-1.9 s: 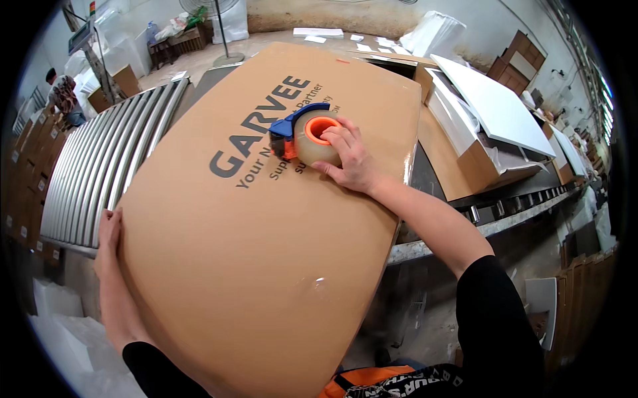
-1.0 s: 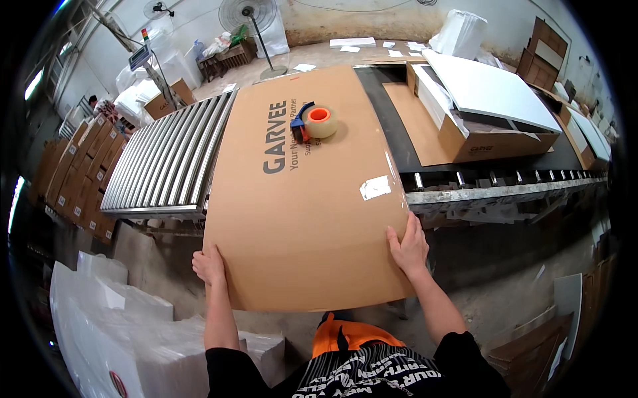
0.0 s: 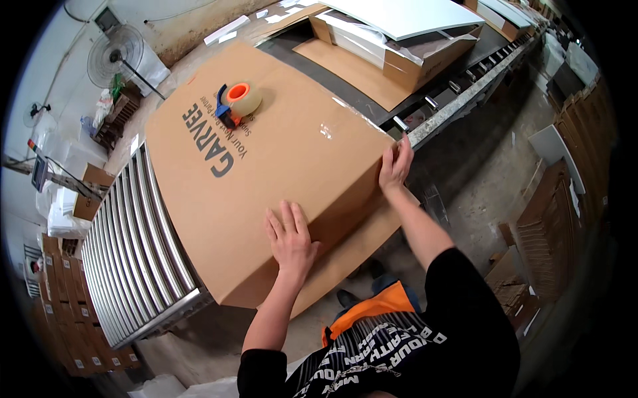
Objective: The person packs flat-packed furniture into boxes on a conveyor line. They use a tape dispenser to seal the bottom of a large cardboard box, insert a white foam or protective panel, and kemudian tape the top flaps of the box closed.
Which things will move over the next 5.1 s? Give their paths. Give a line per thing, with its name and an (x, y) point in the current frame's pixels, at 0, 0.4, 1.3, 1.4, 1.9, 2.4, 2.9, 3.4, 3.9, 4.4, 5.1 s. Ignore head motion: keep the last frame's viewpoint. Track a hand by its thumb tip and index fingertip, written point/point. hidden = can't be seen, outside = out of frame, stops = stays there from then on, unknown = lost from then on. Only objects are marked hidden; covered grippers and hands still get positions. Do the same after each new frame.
large brown GARVEE cardboard box: (269, 169) (272, 156) (219, 155) (216, 157) (233, 151) (239, 152) (252, 159) (231, 162) (239, 163) (256, 160) (260, 164)
blue and orange tape dispenser: (238, 102) (238, 102) (238, 102) (226, 100) (374, 114) (372, 164) (412, 210) (346, 126) (438, 202) (423, 178) (429, 197)
left hand: (315, 242)/(296, 206) (282, 239)/(275, 210) (337, 218)/(338, 169) (341, 216)/(341, 171) (349, 212)/(344, 163) (338, 205)/(325, 161) (322, 211)/(317, 169) (346, 213)/(334, 166) (347, 212)/(336, 168) (332, 208)/(324, 166) (349, 198)/(332, 179)
right hand: (389, 150)/(403, 136) (391, 183)/(393, 175) (223, 88)/(200, 86) (233, 95)/(217, 95) (388, 113)/(370, 102) (362, 163)/(361, 153) (428, 202)/(400, 191) (358, 119)/(332, 87) (432, 193)/(415, 181) (447, 167)/(407, 155) (459, 204)/(422, 163)

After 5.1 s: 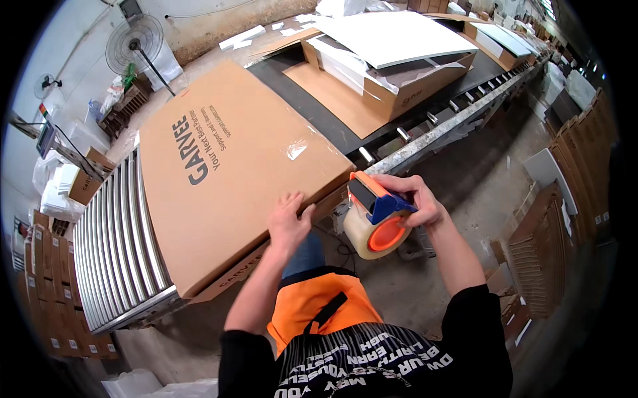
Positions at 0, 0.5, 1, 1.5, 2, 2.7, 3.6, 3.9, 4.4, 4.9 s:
large brown GARVEE cardboard box: (234, 174) (241, 175) (241, 175) (238, 170) (243, 166) (239, 172) (188, 198) (172, 206) (183, 217) (183, 217)
blue and orange tape dispenser: (377, 216) (376, 217) (375, 221) (368, 235) (351, 230) (349, 255) (220, 253) (289, 316) (269, 328) (262, 324)
left hand: (314, 212)/(300, 194) (334, 209)/(348, 208) (328, 203)/(333, 208) (312, 156)/(306, 156) (329, 200)/(314, 169) (323, 203)/(313, 166) (216, 291)/(187, 261) (213, 291)/(182, 258) (230, 313)/(234, 302) (210, 308)/(225, 302)
right hand: (408, 225)/(371, 183) (398, 238)/(369, 206) (395, 243)/(370, 213) (381, 262)/(369, 228) (358, 252)/(351, 223) (352, 238)/(345, 243) (214, 256)/(220, 225) (263, 312)/(274, 299) (266, 332)/(255, 298) (266, 331)/(247, 306)

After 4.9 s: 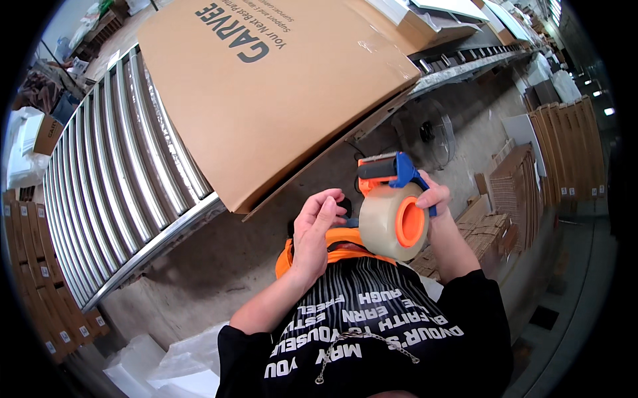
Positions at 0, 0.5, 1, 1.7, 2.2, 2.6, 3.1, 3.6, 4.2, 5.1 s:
blue and orange tape dispenser: (393, 207) (388, 208) (404, 184) (393, 174) (406, 165) (409, 165) (426, 163) (428, 164) (427, 166) (434, 160)
left hand: (328, 199)/(337, 190) (378, 264)/(352, 197) (383, 262)/(363, 193) (381, 220)/(359, 177) (387, 210)/(373, 166) (386, 210)/(383, 168) (398, 206)/(396, 162) (404, 206)/(398, 164) (407, 206)/(414, 158) (409, 209)/(400, 166)
right hand: (425, 203)/(385, 183) (412, 220)/(394, 177) (424, 204)/(407, 162) (407, 190)/(425, 150) (428, 202)/(428, 182) (439, 208)/(433, 186) (456, 173)/(460, 166) (445, 195)/(449, 183) (450, 164)/(457, 160) (475, 133)/(476, 135)

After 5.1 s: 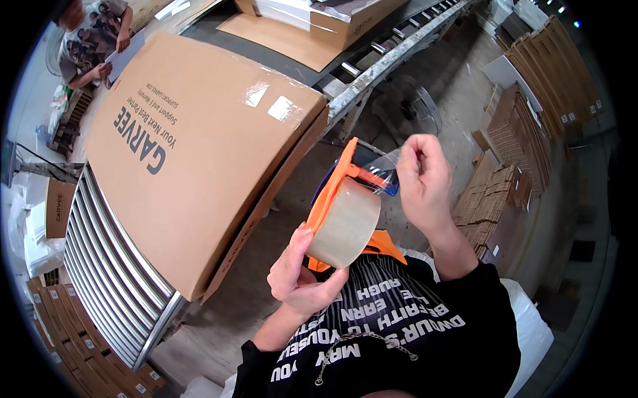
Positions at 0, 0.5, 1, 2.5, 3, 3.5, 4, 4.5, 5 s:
large brown GARVEE cardboard box: (194, 154) (194, 154) (194, 154) (185, 161) (179, 172) (174, 163) (187, 148) (202, 130) (191, 162)
blue and orange tape dispenser: (349, 207) (334, 211) (360, 214) (214, 243) (257, 288) (309, 257) (362, 109) (320, 211) (259, 241)
left hand: (337, 260)/(308, 229) (329, 258)/(301, 229) (343, 266)/(319, 231) (219, 279)/(188, 264) (224, 283)/(195, 268) (214, 292)/(178, 267) (295, 165)/(271, 120) (292, 137)/(266, 106) (280, 171)/(278, 167)
right hand: (403, 150)/(405, 152) (385, 201)/(385, 147) (390, 145)/(396, 153) (227, 246)/(206, 208) (254, 298)/(257, 281) (316, 252)/(307, 239) (376, 98)/(355, 95) (331, 212)/(312, 187) (270, 242)/(271, 212)

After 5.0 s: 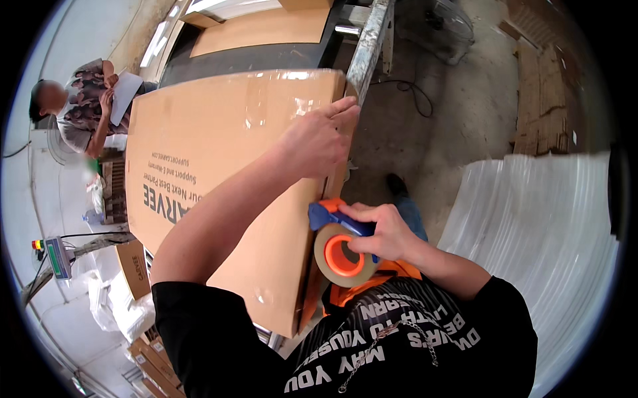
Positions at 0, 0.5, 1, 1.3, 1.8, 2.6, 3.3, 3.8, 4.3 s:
large brown GARVEE cardboard box: (234, 189) (234, 179) (237, 183) (248, 189) (242, 162) (229, 184) (220, 192) (164, 144) (164, 144)
blue and orange tape dispenser: (342, 246) (319, 335) (338, 311) (329, 319) (334, 327) (356, 72) (386, 211) (500, 72) (478, 10)
left hand: (334, 157)/(329, 153) (314, 305)/(310, 294) (304, 316)/(314, 302) (317, 325)/(323, 306) (314, 310)/(320, 305) (386, 102)/(331, 58) (365, 129)/(352, 115) outside (299, 0)/(257, 18)
right hand: (353, 243)/(343, 207) (320, 343)/(317, 320) (344, 316)/(345, 295) (335, 329)/(331, 307) (334, 331)/(320, 322) (363, 52)/(335, 49) (404, 206)/(388, 201) (499, 72)/(494, 54) (481, 11)/(480, 2)

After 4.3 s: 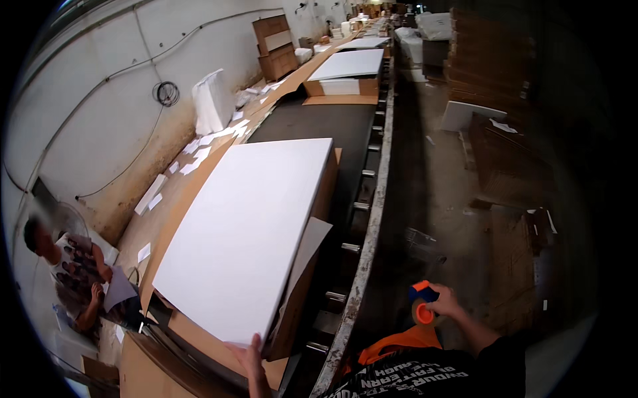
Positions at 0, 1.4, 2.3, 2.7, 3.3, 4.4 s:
blue and orange tape dispenser: (424, 303) (355, 152) stops
white foam panel: (249, 229) (253, 218) (242, 231) (246, 228) (237, 238) (237, 238)
cardboard box with furniture parts: (254, 279) (254, 279) (254, 279) (256, 253) (260, 283) (193, 249)
left hand: (256, 335)/(225, 334) (255, 356)/(246, 362) (281, 299)/(243, 299) (314, 244)/(288, 247) (316, 241)/(296, 243) (311, 226)/(287, 233)
right hand: (425, 308)/(430, 285) (298, 167)/(293, 157) (306, 210)/(291, 191) (242, 151)/(247, 150) (222, 154)/(222, 153) (252, 155)/(249, 159)

